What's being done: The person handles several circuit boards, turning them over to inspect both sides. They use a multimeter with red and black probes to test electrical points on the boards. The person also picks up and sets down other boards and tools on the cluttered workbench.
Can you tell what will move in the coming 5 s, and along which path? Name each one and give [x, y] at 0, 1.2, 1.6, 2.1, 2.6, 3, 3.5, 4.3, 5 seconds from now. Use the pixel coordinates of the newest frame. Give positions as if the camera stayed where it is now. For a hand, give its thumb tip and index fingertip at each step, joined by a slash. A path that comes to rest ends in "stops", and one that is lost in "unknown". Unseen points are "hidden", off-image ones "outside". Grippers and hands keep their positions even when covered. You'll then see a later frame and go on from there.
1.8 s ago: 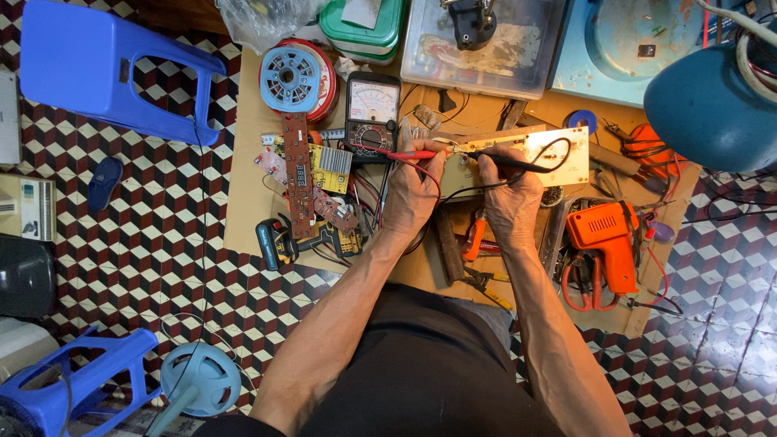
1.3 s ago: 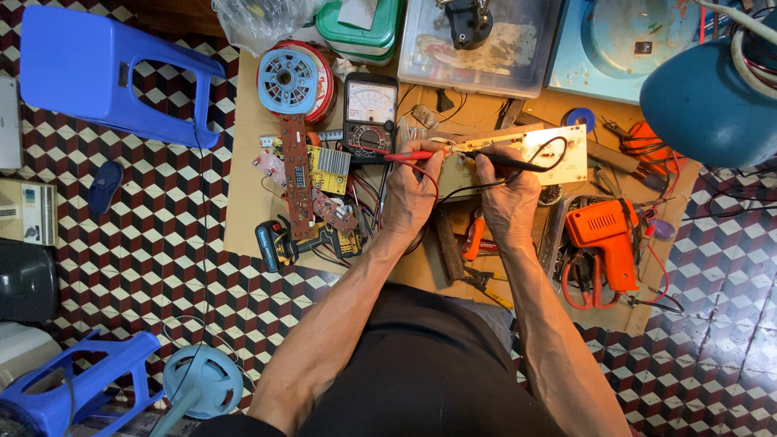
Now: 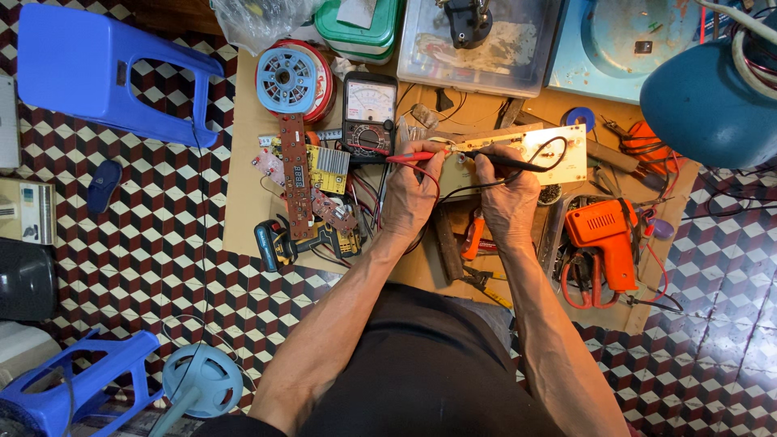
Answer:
yellow circuit board with display: [512, 164] [512, 164] [512, 164] [512, 164] [512, 164] [512, 164] [512, 164] [498, 158] [543, 212]
red multimeter probe: [416, 157] [424, 154] [424, 153] [424, 154] [425, 155] [426, 156] [425, 158] [412, 267] [412, 267]
left hand: [441, 157]/[434, 148] [445, 157]/[437, 147] [445, 158]/[437, 146] [445, 157]/[436, 147] [445, 157]/[437, 147] [444, 158]/[438, 148] [443, 161]/[436, 152] [438, 172]/[409, 148] [478, 246]/[463, 217]
right hand: [480, 159]/[482, 153] [481, 160]/[484, 152] [481, 159]/[485, 151] [482, 160]/[485, 152] [479, 159]/[484, 151] [475, 162]/[482, 154] [482, 164]/[485, 156] [516, 281]/[524, 259] [556, 228]/[526, 221]

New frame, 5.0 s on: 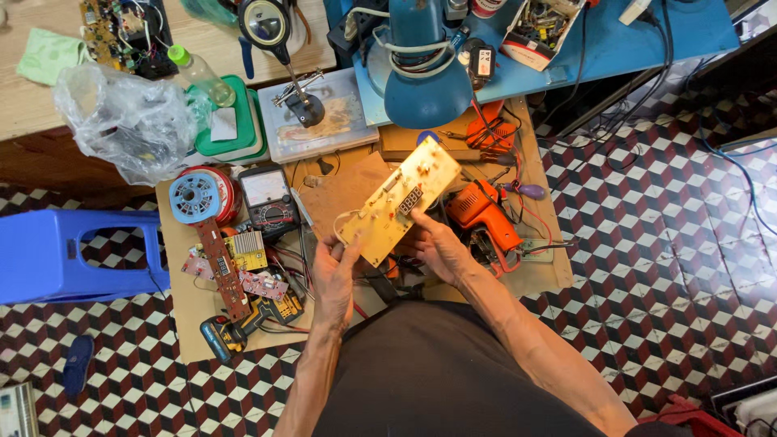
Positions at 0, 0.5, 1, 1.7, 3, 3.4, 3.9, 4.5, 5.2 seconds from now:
yellow circuit board with display: [399, 202] [424, 213] [425, 219] [428, 222] [229, 248] [223, 191] [234, 190] [223, 184] [223, 184]
thin metal tweezers: hidden hidden hidden hidden [377, 274] [374, 273] [380, 273] [364, 265] [347, 272]
left hand: [356, 241]/[345, 228] [373, 250]/[371, 240] [387, 261]/[378, 247] [381, 251]/[381, 243] [209, 277]/[205, 270] [188, 199]/[185, 191] [194, 202]/[180, 204] [254, 275]/[241, 277] [259, 279]/[261, 276]
right hand: [414, 209]/[400, 215] [445, 214]/[430, 216] [444, 221]/[433, 222] [461, 210]/[446, 211] [379, 242]/[377, 242] [393, 251]/[396, 249] [400, 256]/[405, 254] [376, 249]/[378, 248] [356, 253]/[359, 249]

